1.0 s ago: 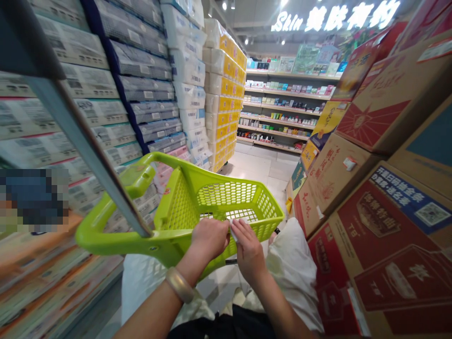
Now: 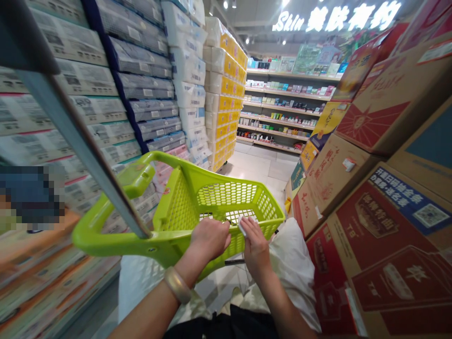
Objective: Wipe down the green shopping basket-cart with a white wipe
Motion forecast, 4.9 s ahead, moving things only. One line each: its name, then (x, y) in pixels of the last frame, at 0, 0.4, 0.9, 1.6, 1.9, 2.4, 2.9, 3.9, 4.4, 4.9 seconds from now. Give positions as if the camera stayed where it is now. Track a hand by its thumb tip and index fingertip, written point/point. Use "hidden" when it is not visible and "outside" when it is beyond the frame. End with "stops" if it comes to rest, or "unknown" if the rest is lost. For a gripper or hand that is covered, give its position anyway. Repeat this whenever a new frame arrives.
white wipe: (243, 226) (264, 223) (264, 224) (248, 226) (267, 225) (265, 226) (265, 227) (270, 229) (269, 230) (262, 231)
left hand: (229, 235)/(223, 234) (231, 235)/(222, 234) (230, 234)/(220, 234) (239, 230)/(234, 222) (234, 227)/(232, 228) (235, 227)/(233, 229) (235, 227)/(232, 230) stops
right hand: (247, 235)/(238, 220) (269, 231)/(261, 217) (267, 233)/(259, 219) (257, 236)/(248, 222) (268, 235)/(260, 220) (266, 235)/(259, 220) (266, 236)/(259, 220) (272, 238)/(265, 223) (272, 240)/(264, 224) (266, 240)/(258, 225)

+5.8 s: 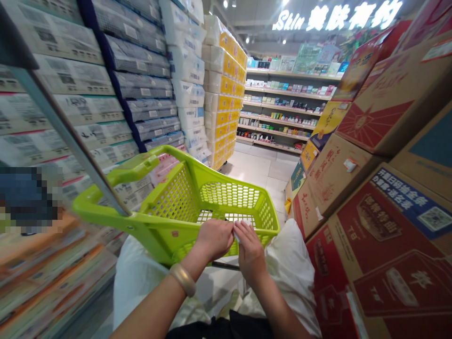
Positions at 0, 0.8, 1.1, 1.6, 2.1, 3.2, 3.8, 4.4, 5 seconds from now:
white wipe: (237, 232) (261, 232) (240, 231) (262, 232) (271, 233) (267, 234) (270, 233) (271, 233) (267, 233)
right hand: (244, 240)/(233, 226) (267, 242)/(257, 227) (250, 242)/(240, 227) (265, 243)/(256, 226) (273, 243)/(266, 227) (271, 243)/(264, 228) (274, 244)/(266, 228) (275, 243)/(266, 228) (271, 241)/(262, 227)

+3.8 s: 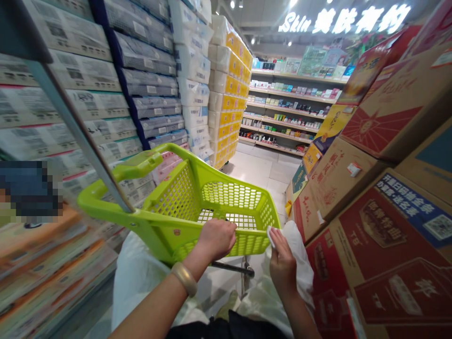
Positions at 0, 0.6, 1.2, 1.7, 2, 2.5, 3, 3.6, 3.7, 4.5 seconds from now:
green shopping basket-cart: (204, 205) (205, 206) (205, 206) (214, 205) (225, 202) (228, 198) stops
white wipe: (271, 235) (272, 235) (268, 235) (276, 244) (268, 247) (241, 251) (253, 235) (240, 243) (238, 244) (264, 239)
left hand: (234, 233)/(231, 236) (233, 233)/(231, 236) (235, 234)/(232, 236) (240, 233)/(230, 236) (234, 220)/(225, 226) (234, 231)/(240, 228) (223, 229)/(229, 227) (223, 232)/(229, 233) (224, 234)/(229, 235) (223, 236)/(226, 242)
right hand: (275, 246)/(267, 230) (275, 245)/(268, 230) (272, 244)/(263, 229) (282, 255)/(273, 240) (275, 259)/(265, 243) (249, 263)/(237, 247) (256, 248)/(245, 235) (248, 256)/(237, 242) (246, 258)/(233, 244) (267, 247)/(258, 231)

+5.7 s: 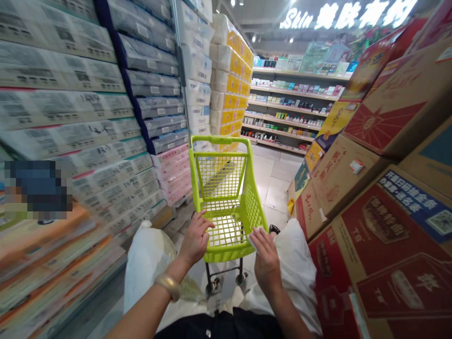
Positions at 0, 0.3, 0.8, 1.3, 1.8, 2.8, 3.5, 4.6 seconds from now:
white wipe: (254, 237) (232, 242) (234, 243) (238, 242) (247, 245) (265, 241) (228, 249) (231, 247)
left hand: (205, 232)/(215, 231) (212, 233)/(223, 228) (217, 235)/(227, 232) (216, 236)/(227, 234) (216, 237)/(226, 236) stops
right hand: (259, 249)/(247, 235) (239, 255)/(225, 241) (246, 258)/(231, 244) (248, 257)/(234, 243) (254, 255)/(242, 239) (267, 253)/(255, 234) (241, 265)/(225, 252) (242, 264)/(226, 251)

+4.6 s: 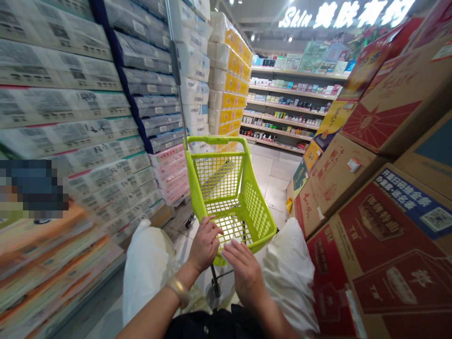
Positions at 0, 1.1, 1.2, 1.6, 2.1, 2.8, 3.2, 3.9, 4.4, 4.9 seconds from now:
white wipe: (229, 246) (242, 240) (261, 236) (238, 242) (266, 238) (231, 252) (248, 230) (224, 247) (231, 236) (234, 232)
left hand: (215, 237)/(225, 237) (215, 237)/(224, 238) (215, 237)/(225, 238) (215, 237)/(225, 238) (213, 236)/(223, 237) (213, 236)/(220, 228) (220, 240)/(224, 239) (216, 242)/(211, 252) (213, 244)/(207, 255) (212, 244)/(206, 256)
right hand: (240, 263)/(224, 250) (250, 257)/(234, 243) (267, 250)/(253, 234) (248, 259)/(232, 246) (271, 246)/(258, 236) (243, 262)/(225, 253) (251, 246)/(235, 240) (235, 259)/(217, 258) (237, 253)/(220, 251) (240, 248)/(222, 244)

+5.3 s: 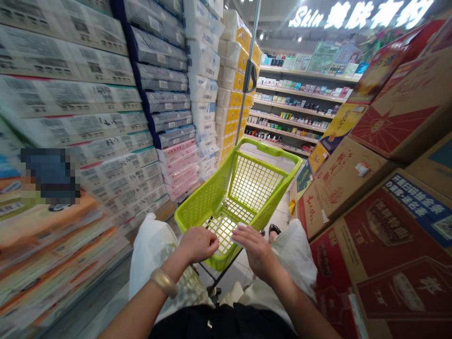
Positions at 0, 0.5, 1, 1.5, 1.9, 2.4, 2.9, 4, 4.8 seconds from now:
white wipe: (240, 228) (244, 224) (244, 226) (241, 228) (246, 225) (242, 228) (239, 232) (238, 232) (231, 239)

